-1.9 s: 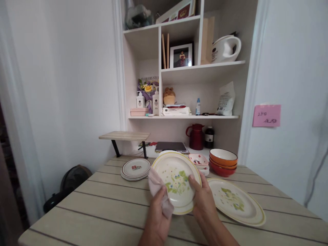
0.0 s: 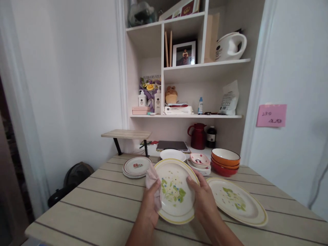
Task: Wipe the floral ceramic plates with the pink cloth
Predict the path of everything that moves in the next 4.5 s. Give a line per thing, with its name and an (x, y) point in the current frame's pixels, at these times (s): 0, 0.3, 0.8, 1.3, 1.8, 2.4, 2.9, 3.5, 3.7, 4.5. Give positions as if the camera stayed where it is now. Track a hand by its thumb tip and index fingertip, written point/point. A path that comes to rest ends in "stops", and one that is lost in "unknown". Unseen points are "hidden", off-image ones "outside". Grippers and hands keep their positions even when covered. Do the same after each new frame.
round floral plate with yellow rim: (175, 191) (176, 181) (176, 189) (179, 197) (176, 180) (178, 193) (176, 194) (177, 182) (176, 181) (180, 199)
pink cloth: (153, 184) (160, 186) (154, 185) (157, 186) (161, 187) (154, 187) (154, 185) (160, 188) (160, 187) (157, 188)
left hand: (163, 180)/(164, 176) (168, 183)/(169, 176) (164, 185)/(162, 177) (166, 187)/(165, 178) (170, 183)/(168, 177) (165, 188)/(164, 179) (164, 185)/(165, 179) (168, 184)/(167, 178) (169, 183)/(168, 178) (167, 190)/(166, 181)
right hand: (190, 176)/(189, 167) (192, 177)/(196, 169) (189, 177)/(185, 169) (185, 178)/(180, 175) (186, 175)/(192, 169) (189, 176)/(182, 171) (184, 180)/(183, 170) (187, 177)/(192, 171) (186, 177)/(192, 170) (186, 184)/(177, 181)

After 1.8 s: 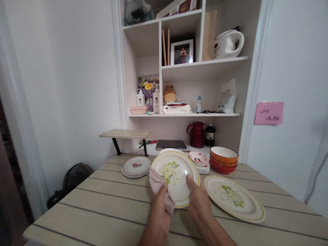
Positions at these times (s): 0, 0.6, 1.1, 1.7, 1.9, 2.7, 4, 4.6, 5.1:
round floral plate with yellow rim: (175, 179) (177, 192) (175, 193) (176, 181) (175, 180) (179, 197) (171, 182) (178, 193) (175, 185)
pink cloth: (160, 187) (154, 186) (153, 184) (159, 187) (159, 186) (156, 188) (153, 185) (156, 184) (155, 183)
left hand: (169, 182)/(168, 176) (164, 187)/(163, 178) (163, 184)/(164, 179) (168, 183)/(166, 177) (168, 182)/(167, 177) (166, 189)/(165, 180) (162, 179)/(162, 176) (166, 183)/(164, 178) (163, 180)/(162, 175)
right hand: (185, 174)/(191, 168) (188, 175)/(181, 170) (183, 179)/(182, 169) (186, 176)/(191, 170) (185, 176)/(191, 169) (185, 183)/(176, 180) (183, 176)/(183, 169) (185, 179)/(178, 180) (185, 174)/(183, 171)

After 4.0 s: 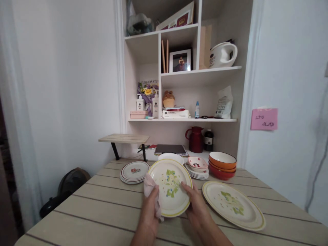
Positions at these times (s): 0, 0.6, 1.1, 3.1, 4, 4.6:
round floral plate with yellow rim: (170, 188) (178, 200) (174, 192) (172, 195) (169, 186) (180, 199)
pink cloth: (152, 191) (155, 191) (154, 189) hidden (151, 193) (156, 197)
right hand: (182, 182)/(182, 174) (184, 185)/(177, 186) (184, 180)/(182, 177) (183, 182)/(178, 179) (181, 181)/(180, 173) (189, 185)/(182, 173)

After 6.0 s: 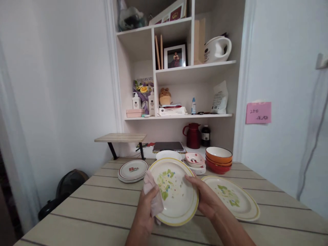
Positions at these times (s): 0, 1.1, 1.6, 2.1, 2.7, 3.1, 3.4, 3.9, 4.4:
round floral plate with yellow rim: (173, 191) (172, 188) (170, 185) (171, 193) (178, 205) (176, 204) (174, 203) (171, 191) (172, 186)
left hand: (160, 186)/(158, 178) (161, 185)/(165, 181) (161, 188)/(163, 184) (156, 185)/(153, 176) (164, 191)/(164, 186) (162, 189)/(162, 187) (159, 186)/(161, 185) (160, 185)/(160, 182) (163, 186)/(165, 183)
right hand: (184, 177)/(180, 169) (183, 180)/(190, 170) (180, 181)/(185, 171) (182, 183)/(177, 172) (183, 185)/(177, 173) (181, 184)/(179, 172) (181, 181)/(182, 170) (183, 177)/(187, 168) (182, 178)/(185, 168)

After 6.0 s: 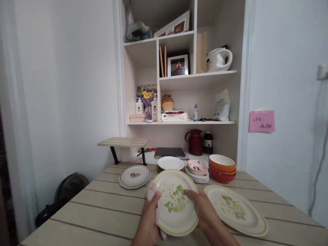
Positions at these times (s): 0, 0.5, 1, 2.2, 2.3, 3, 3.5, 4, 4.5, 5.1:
round floral plate with yellow rim: (176, 202) (175, 194) (177, 202) (178, 191) (178, 192) (183, 191) (178, 194) (175, 195) (175, 188) (170, 190)
pink cloth: (153, 198) (156, 200) (153, 198) (156, 197) (155, 196) (158, 204) (159, 205) (157, 205) (158, 199) (151, 197)
left hand: (161, 192)/(163, 190) (164, 193)/(165, 188) (162, 192)/(158, 182) (146, 188)/(161, 178) (144, 189)/(160, 178) (156, 191)/(147, 181) (165, 195)/(164, 187) (163, 193)/(161, 185) (162, 189)/(166, 184) (158, 187)/(155, 180)
right hand: (184, 190)/(181, 180) (184, 187)/(186, 178) (187, 187)/(179, 188) (186, 185)/(185, 181) (186, 186)/(185, 181) (190, 184)/(191, 175) (187, 186)/(185, 174) (186, 186)/(183, 176) (186, 186)/(188, 177) (180, 189)/(175, 181)

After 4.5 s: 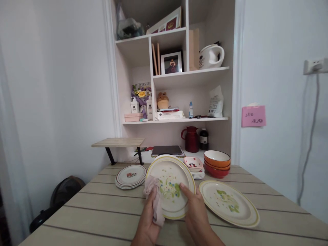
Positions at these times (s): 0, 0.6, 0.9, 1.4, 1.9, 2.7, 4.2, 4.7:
round floral plate with yellow rim: (170, 187) (165, 188) (169, 195) (173, 203) (170, 201) (168, 192) (172, 199) (171, 199)
pink cloth: (154, 198) (147, 196) (149, 198) (153, 202) (152, 198) stops
left hand: (158, 188)/(162, 183) (153, 187)/(151, 179) (155, 190)/(154, 184) (160, 193)/(158, 185) (157, 189)/(157, 184) (155, 188)/(162, 184) (157, 191)/(156, 183) (157, 189)/(158, 184)
right hand: (180, 184)/(183, 174) (174, 187)/(170, 180) (181, 190)/(180, 171) (182, 195)/(177, 177) (180, 190)/(182, 174) (178, 186)/(183, 176) (179, 187)/(175, 181) (179, 185)/(182, 174)

